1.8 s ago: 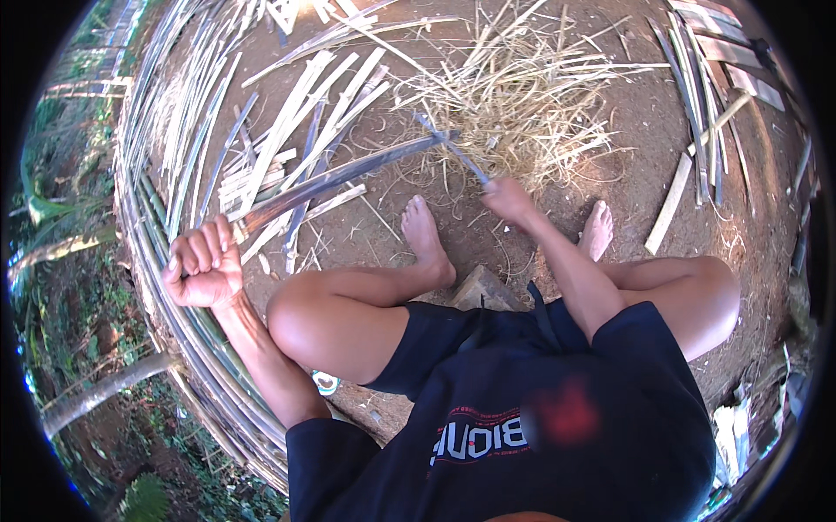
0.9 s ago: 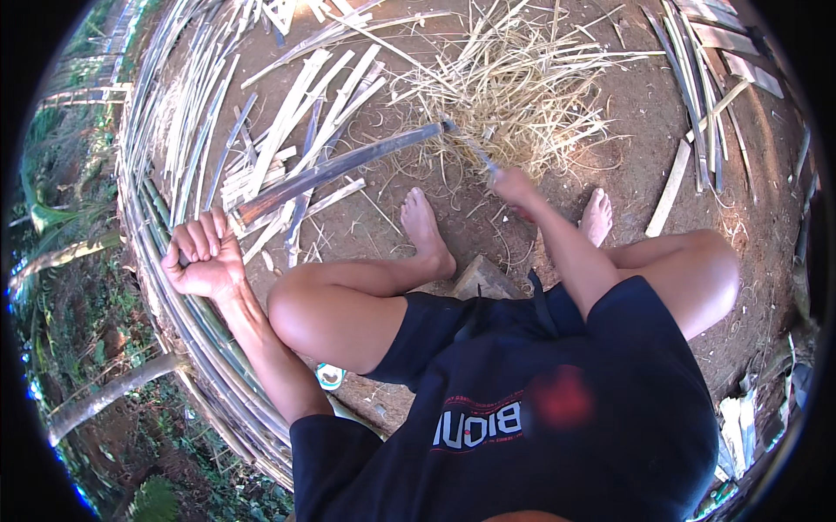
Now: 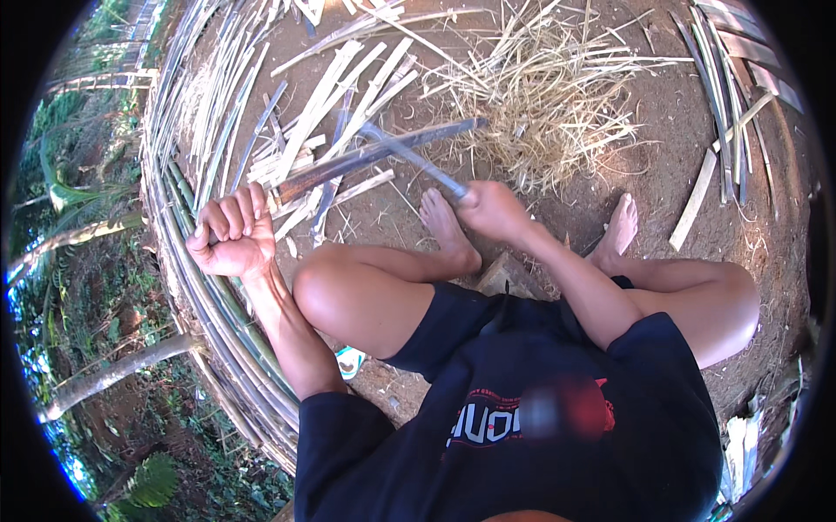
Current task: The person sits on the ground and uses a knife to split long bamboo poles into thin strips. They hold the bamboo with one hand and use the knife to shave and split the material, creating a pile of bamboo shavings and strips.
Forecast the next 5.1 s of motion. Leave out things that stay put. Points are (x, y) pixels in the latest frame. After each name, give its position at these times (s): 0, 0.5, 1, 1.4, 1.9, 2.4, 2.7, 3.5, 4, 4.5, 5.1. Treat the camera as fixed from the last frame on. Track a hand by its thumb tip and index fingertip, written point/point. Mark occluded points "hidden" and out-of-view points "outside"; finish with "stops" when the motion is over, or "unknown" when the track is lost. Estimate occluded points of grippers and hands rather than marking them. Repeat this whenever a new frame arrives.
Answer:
knife with reddish wooden handle: (439, 176) (507, 155) (450, 159) (503, 157) (471, 161) (412, 173) (471, 147) (497, 152) (476, 151) (519, 159) (461, 166)
left hand: (193, 227)/(219, 241) (194, 228)/(217, 242) (176, 213)/(199, 206) (170, 212)/(200, 198) (166, 211)/(201, 183) (167, 210)/(201, 185) (170, 214)/(204, 194) (179, 206)/(203, 192) (170, 216)/(195, 197) (169, 229)/(193, 211) (180, 231)/(194, 236)
right hand: (467, 204)/(471, 205) (511, 185)/(515, 192) (461, 196)/(463, 195) (493, 190)/(496, 194) (488, 198)/(489, 198) (444, 205)/(446, 201) (478, 186)/(477, 188) (496, 190)/(495, 188) (494, 182)/(499, 187) (515, 195)/(516, 196) (492, 199)/(493, 203)

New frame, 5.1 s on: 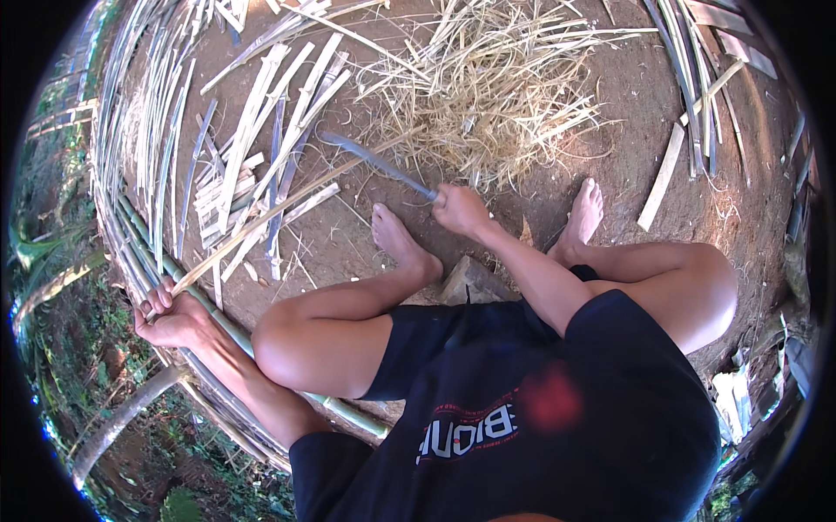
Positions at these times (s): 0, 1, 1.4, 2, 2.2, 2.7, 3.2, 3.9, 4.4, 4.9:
knife with reddish wooden handle: (410, 181) (416, 176) (372, 197) (447, 153) (474, 119) (481, 132) stops
tapered dark-skinned bamboo strip: (285, 205) (283, 192) (274, 197) (233, 220) (189, 240) (247, 9) (454, 61) (492, 89) hidden hidden
left hand: (139, 308)/(153, 311) (144, 287)/(150, 279) (147, 287)/(134, 282) (140, 280)/(132, 271) (100, 289)/(94, 269) unknown
right hand: (449, 199)/(451, 201) (449, 200)/(451, 198) (414, 218)/(415, 210) (461, 183)/(471, 175) (462, 149)/(481, 121) (403, 169)/(409, 168) (484, 110)/(449, 126) (523, 157)/(520, 175) (791, 170)/(790, 166) (717, 168)/(713, 162)

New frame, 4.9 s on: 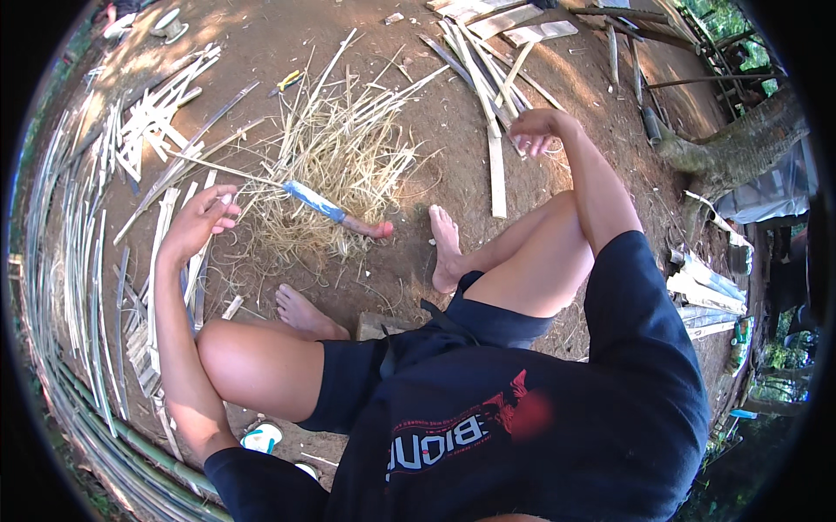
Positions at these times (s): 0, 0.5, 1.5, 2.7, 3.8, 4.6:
left hand: (227, 197)/(235, 188) (228, 180)/(235, 171) (306, 333)/(314, 339) (224, 308)/(256, 288) (265, 306)/(275, 295) (273, 300)/(279, 293)
right hand: (511, 124)/(511, 125) (448, 89)/(449, 84) (314, 176)/(310, 172) (310, 179)/(307, 175) (309, 174)/(307, 168) (310, 173)/(308, 169)

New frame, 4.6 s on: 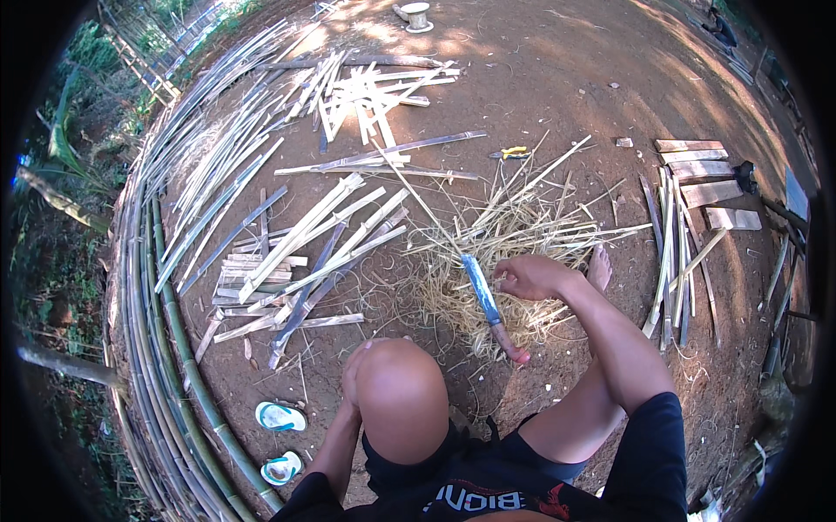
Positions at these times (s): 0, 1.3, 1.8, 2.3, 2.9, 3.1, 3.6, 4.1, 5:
left hand: (396, 359)/(405, 354) (383, 358)/(401, 352) (373, 352)/(394, 347) (390, 357)/(400, 351) (386, 358)/(397, 349) (383, 356)/(397, 349) (395, 356)/(399, 348) (370, 346)/(391, 343) (394, 354)/(398, 346)

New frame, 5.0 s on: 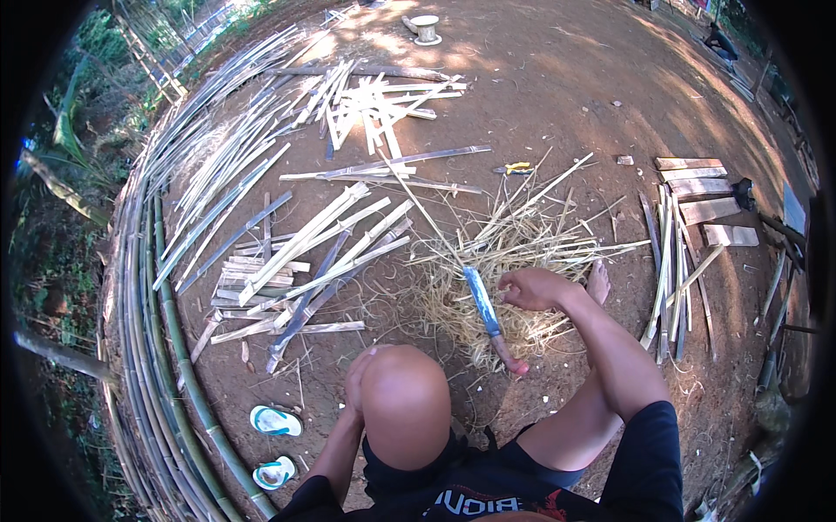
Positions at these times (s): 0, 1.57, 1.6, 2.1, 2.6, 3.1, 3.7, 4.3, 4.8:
left hand: (396, 362)/(399, 354) (380, 353)/(403, 351) (381, 351)/(403, 349) (400, 392)/(413, 394) (385, 393)/(393, 400) (375, 400)/(378, 398) (375, 402)/(379, 403) (373, 385)/(391, 385) (367, 348)/(374, 349)
right hand: (504, 298)/(502, 285) (505, 296)/(504, 286) (506, 295)/(505, 285) (510, 282)/(507, 270) (513, 276)/(514, 264) (543, 244)/(541, 235) (535, 269)/(534, 262) (532, 274)/(531, 267) (523, 335)/(526, 328)

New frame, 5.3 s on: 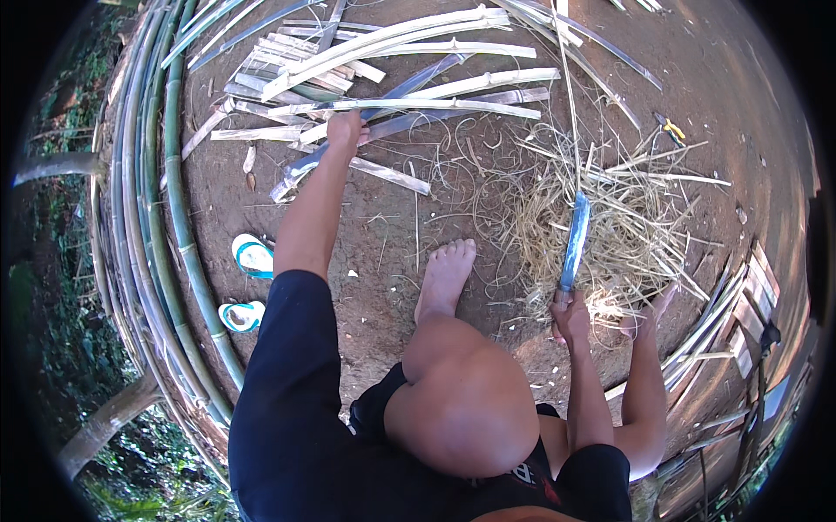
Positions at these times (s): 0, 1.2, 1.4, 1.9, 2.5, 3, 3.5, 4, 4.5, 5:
knife with reddish wooden handle: (570, 271) (580, 276) (606, 284) (712, 342) (706, 327) (710, 337) (711, 338) (719, 345) (730, 387) (718, 381)
wide bamboo slat with mottled brown skin: (398, 104) (488, 122) (577, 101) (703, 152) (628, 100) (618, 108) (642, 133) (658, 160) (681, 176) (694, 208)
left hand: (358, 111)/(363, 119) (407, 165)/(414, 162) (509, 167)/(517, 164) (685, 229)/(699, 196) (651, 165)/(639, 106) (639, 139)/(646, 113) (668, 143)/(675, 130) (694, 166)/(694, 147) (717, 190)/(709, 165) (744, 223)/(738, 202)
right hand: (553, 305)/(571, 297) (566, 291)/(573, 296) (606, 282)/(593, 298) (692, 348)/(678, 343) (681, 339)/(669, 335) (689, 345)/(673, 342) (690, 348)/(676, 341) (694, 358)/(683, 342) (696, 387)/(701, 368) (684, 386)/(678, 370)

